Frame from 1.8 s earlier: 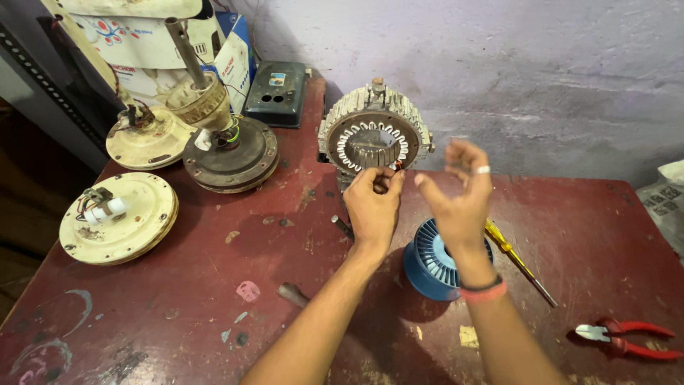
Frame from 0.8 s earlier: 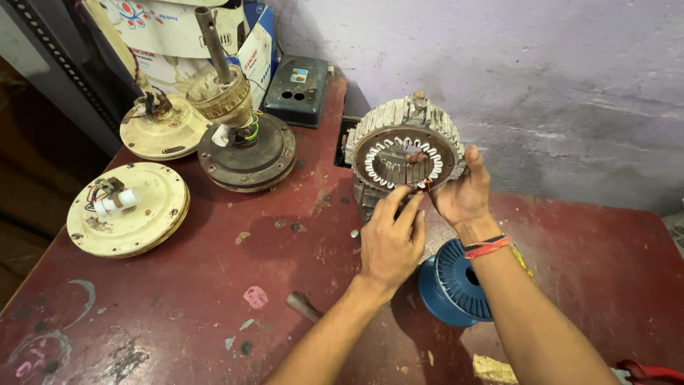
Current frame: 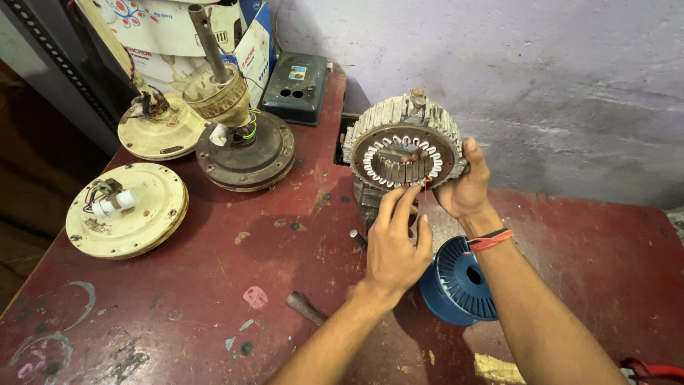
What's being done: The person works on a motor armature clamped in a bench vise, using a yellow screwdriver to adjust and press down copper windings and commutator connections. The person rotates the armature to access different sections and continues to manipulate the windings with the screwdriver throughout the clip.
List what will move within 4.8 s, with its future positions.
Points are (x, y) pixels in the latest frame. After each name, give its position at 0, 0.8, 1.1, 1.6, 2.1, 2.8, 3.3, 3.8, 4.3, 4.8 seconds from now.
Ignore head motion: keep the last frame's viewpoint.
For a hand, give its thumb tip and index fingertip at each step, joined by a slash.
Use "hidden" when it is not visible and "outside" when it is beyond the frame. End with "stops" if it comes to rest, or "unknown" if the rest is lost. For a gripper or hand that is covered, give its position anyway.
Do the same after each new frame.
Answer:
left hand: (423, 220)/(418, 187) (440, 216)/(424, 187) (431, 202)/(424, 189) (423, 207)/(425, 199) (434, 198)/(423, 182) (422, 197)/(421, 187) (396, 218)/(385, 194) (411, 187)/(404, 165) (409, 191)/(400, 173) (418, 193)/(408, 166)
right hand: (474, 141)/(425, 140) (469, 137)/(424, 136) (466, 135)/(425, 133) (465, 137)/(422, 136) (466, 138)/(421, 142) (461, 141)/(421, 139) (487, 172)/(475, 166) (429, 247)/(450, 220) (418, 189)/(457, 122) (421, 192)/(442, 130)

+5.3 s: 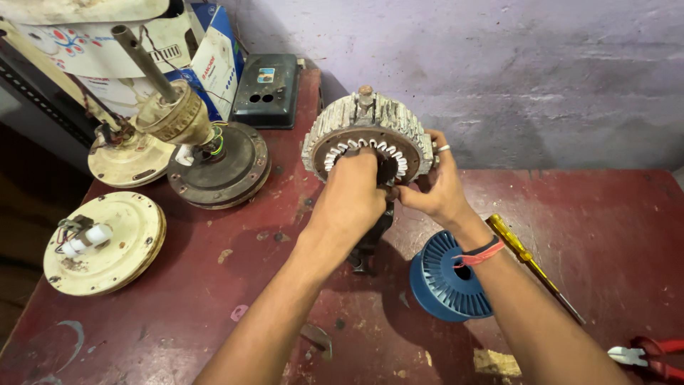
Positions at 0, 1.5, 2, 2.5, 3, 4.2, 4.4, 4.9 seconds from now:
yellow-handled screwdriver: (532, 264) (532, 246) (553, 110) (429, 84) (422, 89) (399, 80) (396, 80) (414, 80)
left hand: (379, 186)/(372, 171) (384, 181)/(375, 165) (390, 187)/(388, 168) (382, 190)/(375, 160) (383, 192)/(373, 162) (379, 215)/(391, 188) (380, 218)/(389, 188) (384, 219)/(391, 183)
right hand: (400, 190)/(414, 133) (538, 260)/(544, 240) (537, 117)/(545, 106) (423, 103)/(424, 81) (422, 110)/(420, 84) (402, 100)/(394, 93) (398, 102)/(391, 97) (416, 96)/(406, 103)

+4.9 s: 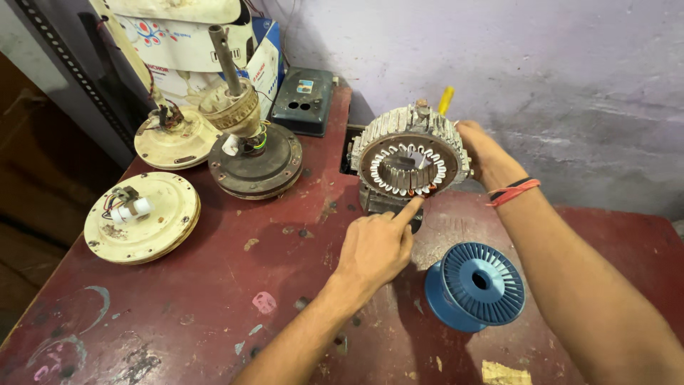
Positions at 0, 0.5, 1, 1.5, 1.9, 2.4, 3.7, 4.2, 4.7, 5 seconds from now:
yellow-handled screwdriver: (442, 108) (414, 101) (412, 103) (455, 117) (559, 215) (405, 336) stops
left hand: (406, 228)/(416, 195) (411, 231)/(418, 193) (411, 233)/(418, 198) (410, 231)/(417, 194) (415, 219)/(411, 201) (429, 199)/(412, 201) (413, 202)/(400, 187) (410, 206)/(409, 196) (420, 210)/(416, 198) (422, 223)/(419, 201)
right hand: (441, 123)/(430, 128) (420, 123)/(415, 112) (420, 116)/(416, 117) (455, 135)/(443, 134) (557, 229)/(544, 228) (409, 366)/(415, 352) (480, 150)/(430, 142) (476, 154)/(427, 149) (477, 153)/(426, 150) (477, 155)/(431, 146)

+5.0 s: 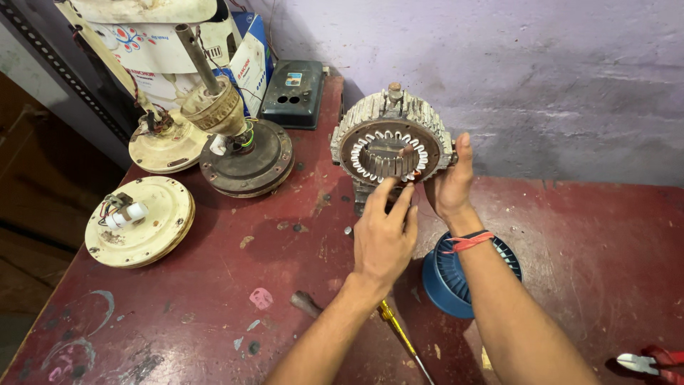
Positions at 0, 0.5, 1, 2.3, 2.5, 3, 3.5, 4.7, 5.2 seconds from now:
dark metal swivel bench vise: (363, 197) (363, 197) (363, 197) (363, 197) (363, 197) (363, 197) (363, 197) (381, 205) (377, 203)
left hand: (415, 209)/(410, 186) (424, 209)/(414, 186) (412, 184)/(405, 184) (423, 191)/(416, 183) (425, 192)/(419, 184) (335, 152)/(344, 144) (350, 101)/(374, 116) (374, 118)/(387, 110) (384, 135)/(381, 140)
right hand: (470, 134)/(423, 129) (466, 133)/(422, 128) (461, 133)/(421, 130) (464, 135)/(422, 132) (466, 135)/(425, 130) (481, 159)/(485, 164) (399, 181)/(425, 176) (425, 152)/(432, 154) (419, 142)/(427, 135)

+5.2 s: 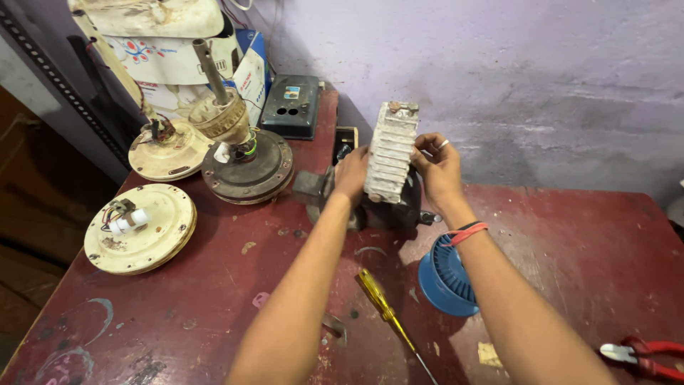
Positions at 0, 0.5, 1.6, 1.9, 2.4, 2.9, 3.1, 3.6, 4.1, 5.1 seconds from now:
ribbed motor stator with copper windings: (392, 152) (394, 149) (394, 152) (391, 153) (383, 156) (375, 157) (375, 157) (373, 158) (373, 160) (379, 158)
left hand: (378, 145)/(374, 150) (374, 142)/(375, 135) (374, 141)/(373, 135) (372, 143)/(371, 140) (364, 147)/(364, 137) (359, 150)/(357, 140) (357, 147)/(363, 142) (355, 159)/(361, 153) (357, 164)/(362, 159) (354, 182)/(358, 166)
right hand: (411, 151)/(418, 145) (408, 149)/(407, 141) (410, 147)/(407, 140) (408, 152)/(404, 145) (399, 149)/(396, 150) (392, 149)/(391, 149) (393, 149)/(390, 148) (394, 151)/(389, 154) (389, 167)/(387, 156) (393, 169)/(392, 158)

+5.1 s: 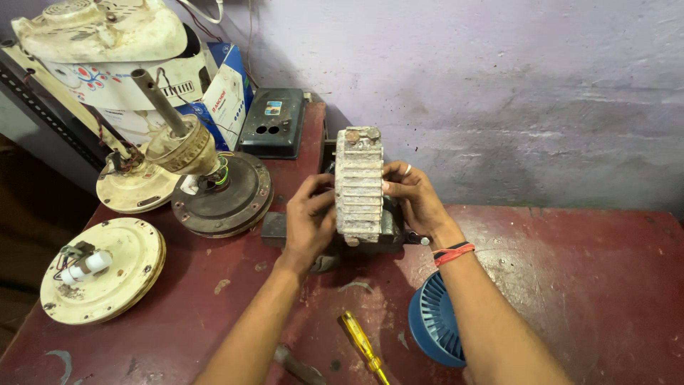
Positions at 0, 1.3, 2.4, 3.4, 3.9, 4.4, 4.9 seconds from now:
ribbed motor stator with copper windings: (360, 184) (377, 174) (354, 186) (354, 186) (352, 179) (345, 174) (354, 174)
left hand: (340, 204)/(344, 187) (363, 177)/(357, 165) (355, 216)/(305, 168) (336, 218)/(332, 190) (313, 205)/(301, 172) (326, 205)/(314, 197) (347, 218)/(338, 202)
right hand: (384, 187)/(382, 174) (400, 173)/(396, 171) (415, 161)/(416, 135) (416, 211)/(436, 174) (427, 140)/(399, 140) (439, 154)/(400, 153) (405, 187)/(400, 169)

